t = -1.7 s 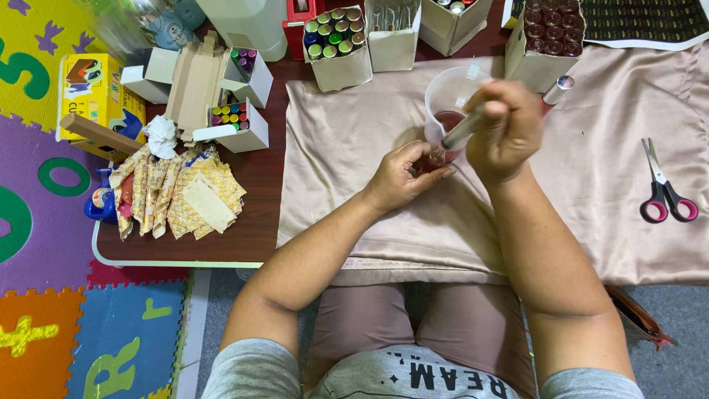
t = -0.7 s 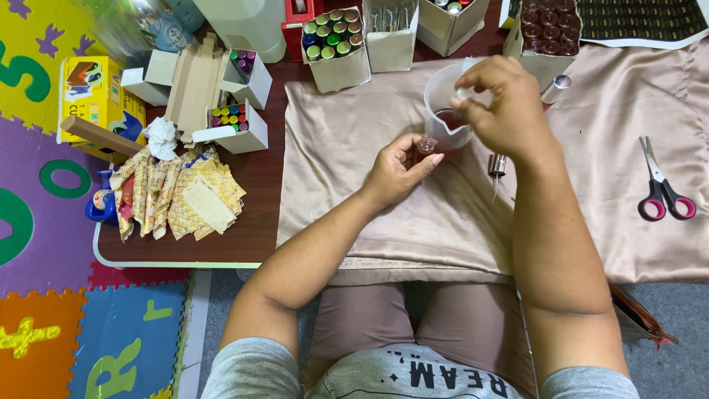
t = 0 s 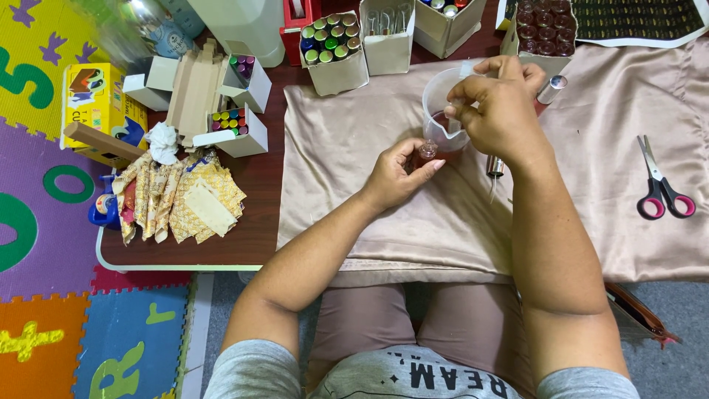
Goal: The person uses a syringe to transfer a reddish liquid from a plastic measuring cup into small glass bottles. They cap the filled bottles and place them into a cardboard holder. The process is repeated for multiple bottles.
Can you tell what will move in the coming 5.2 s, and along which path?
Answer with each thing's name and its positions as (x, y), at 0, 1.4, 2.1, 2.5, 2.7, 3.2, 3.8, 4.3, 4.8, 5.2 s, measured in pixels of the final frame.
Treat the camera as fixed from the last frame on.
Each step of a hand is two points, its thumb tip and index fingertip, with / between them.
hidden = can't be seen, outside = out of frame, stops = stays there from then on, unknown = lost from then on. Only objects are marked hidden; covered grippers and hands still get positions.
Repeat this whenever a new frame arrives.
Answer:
clear plastic syringe: (456, 113) (456, 118) (450, 123) (447, 126) (446, 126) (457, 96) (459, 119) (458, 122) (465, 92) (485, 107)
right hand: (445, 109)/(452, 102) (475, 97)/(483, 67) (465, 103)/(471, 75) (460, 106)/(462, 84) (459, 107)/(460, 86) (465, 75)/(473, 63) (445, 116)/(455, 103) (446, 111)/(455, 101) (484, 60)/(488, 67) (532, 79)/(530, 59)

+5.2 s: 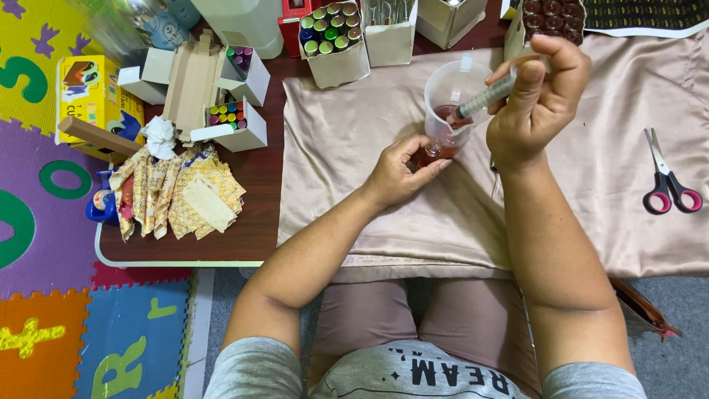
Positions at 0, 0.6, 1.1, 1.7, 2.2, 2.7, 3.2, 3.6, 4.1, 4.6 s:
clear plastic syringe: (487, 96) (459, 120) (455, 121) (455, 122) (455, 123) (456, 123) (454, 124) (490, 102) (516, 68) (561, 121)
right hand: (537, 67)/(535, 46) (482, 91)/(479, 71) (476, 95)/(473, 76) (477, 95)/(471, 78) (478, 94)/(472, 78) (480, 96)/(475, 78) (478, 96)/(470, 81) (536, 75)/(527, 54) (581, 47)/(563, 39) (604, 115)/(606, 116)

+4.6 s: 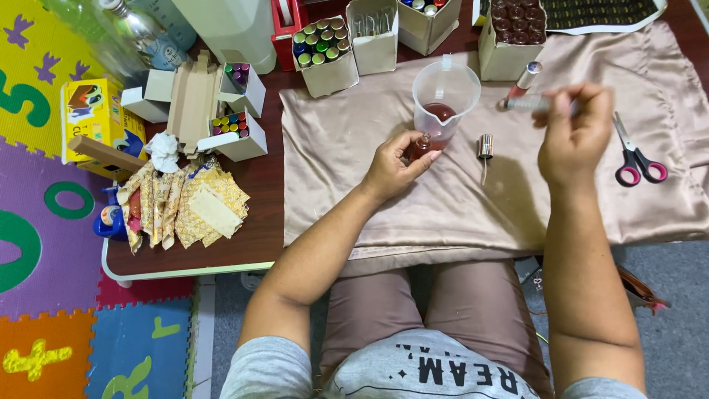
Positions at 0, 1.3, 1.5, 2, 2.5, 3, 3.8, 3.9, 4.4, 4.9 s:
clear plastic syringe: (528, 103) hidden hidden (512, 137) stops
small glass bottle of red liquid: (419, 147) (430, 163) (430, 162) (429, 166) (428, 169) (416, 151) (414, 149) (418, 153) (427, 166) (428, 167)
silver spray cap with tube: (485, 146) (499, 136) (486, 144) (448, 149) (451, 153) (428, 131) (427, 130) (430, 134) (445, 156) (446, 156)
left hand: (436, 155)/(430, 142) (446, 173)/(443, 157) (448, 173)/(443, 157) (448, 177)/(441, 161) (443, 168)/(442, 163) (434, 158)/(426, 146) (434, 155)/(424, 145) (437, 159)/(426, 146) (440, 175)/(442, 158) (439, 177)/(438, 162)
right hand: (564, 93)/(567, 94) (490, 147)/(518, 121) (479, 156)/(505, 127) (445, 162)/(458, 134) (432, 168)/(465, 134) (439, 175)/(470, 133) (449, 171)/(469, 138) (446, 171)/(473, 132) (439, 172)/(467, 131) (442, 170)/(456, 137)

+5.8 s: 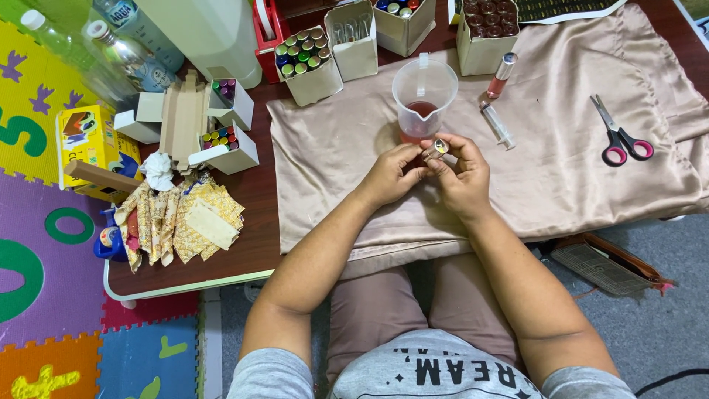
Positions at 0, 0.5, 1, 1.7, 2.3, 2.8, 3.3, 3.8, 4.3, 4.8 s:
small glass bottle of red liquid: (419, 163) (419, 161) (539, 108) (542, 61) (522, 72) (507, 75) (511, 75) (506, 87) (504, 86) (508, 81)
silver spray cap with tube: (436, 150) (437, 148) (562, 79) (566, 37) (534, 46) (516, 53) (520, 54) (517, 75) (510, 75) (516, 66)
left hand: (434, 169)/(433, 153) (431, 172)/(426, 149) (421, 160)/(420, 150) (413, 159)/(416, 152) stops
right hand: (434, 158)/(444, 134) (433, 157)/(446, 133) (549, 81)/(572, 73) (552, 43)/(579, 25) (527, 56)/(538, 35) (505, 75)/(510, 54) (499, 95)/(513, 61) (479, 95)/(506, 72) (482, 83)/(499, 74) (480, 84)/(505, 73)

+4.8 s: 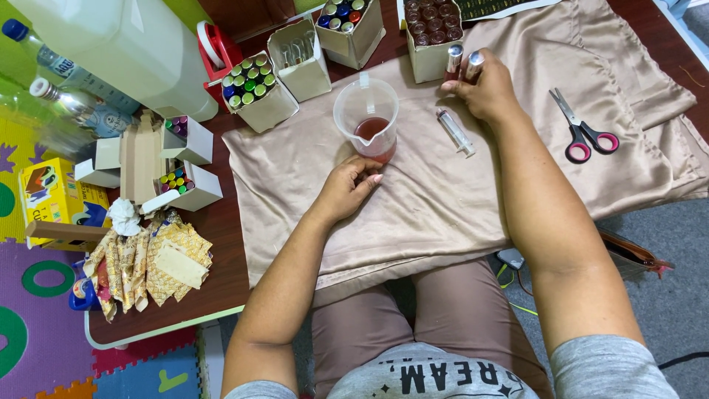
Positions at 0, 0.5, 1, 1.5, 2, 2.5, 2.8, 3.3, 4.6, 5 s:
small glass bottle of red liquid: (469, 80) (469, 77) (465, 73) (459, 74) (447, 83) stops
silver spray cap with tube: (474, 64) (474, 57) (471, 53) (465, 51) (452, 62) stops
silver-capped bottle of red liquid: (452, 65) (451, 66) (447, 67) (435, 76) stops
plastic measuring cup: (368, 119) (368, 119) (368, 119) (368, 119) (368, 119) (366, 124) (365, 125) (365, 141) (358, 148) (359, 149)
left hand: (380, 176)/(383, 167) (382, 177)/(383, 167) (381, 179)/(382, 168) (380, 179)/(381, 169) (376, 174)/(378, 166) (366, 169)/(359, 165) (368, 171)/(360, 168) (360, 177)/(355, 177) (282, 67)/(267, 66) (295, 76)/(272, 77)
right hand: (442, 86)/(465, 72) (445, 89)/(472, 65) (450, 85)/(467, 59) (442, 84)/(469, 52) (453, 65)/(485, 31) (384, 155)/(383, 90) (378, 162)/(375, 103) (377, 184)/(374, 119) (375, 191)/(364, 128) (376, 191)/(362, 132)

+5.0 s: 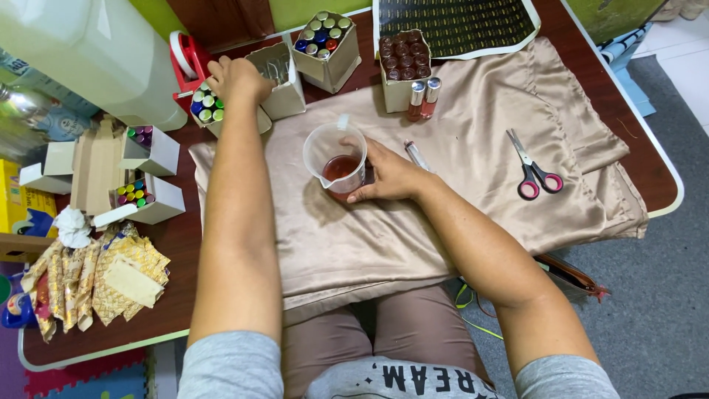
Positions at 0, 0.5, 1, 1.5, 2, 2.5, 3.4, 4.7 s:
plastic measuring cup: (338, 161) (337, 162) (334, 159) (340, 136) stops
empty glass bottle with metallic cap: hidden hidden (224, 71) (326, 189) (343, 187) stops
left hand: (277, 82)/(252, 81) (276, 65)/(252, 76) (244, 70)/(239, 75) (323, 194)/(319, 183) (342, 196)/(336, 178) (347, 193)/(344, 177) (340, 189)/(341, 181) (352, 203)/(343, 185)
right hand: (352, 203)/(342, 144) (352, 204)/(342, 143) (347, 199)/(341, 136) (354, 180)/(349, 121) (370, 168)/(382, 174) (356, 192)/(369, 188) (349, 194)/(353, 188) (349, 194)/(352, 189)

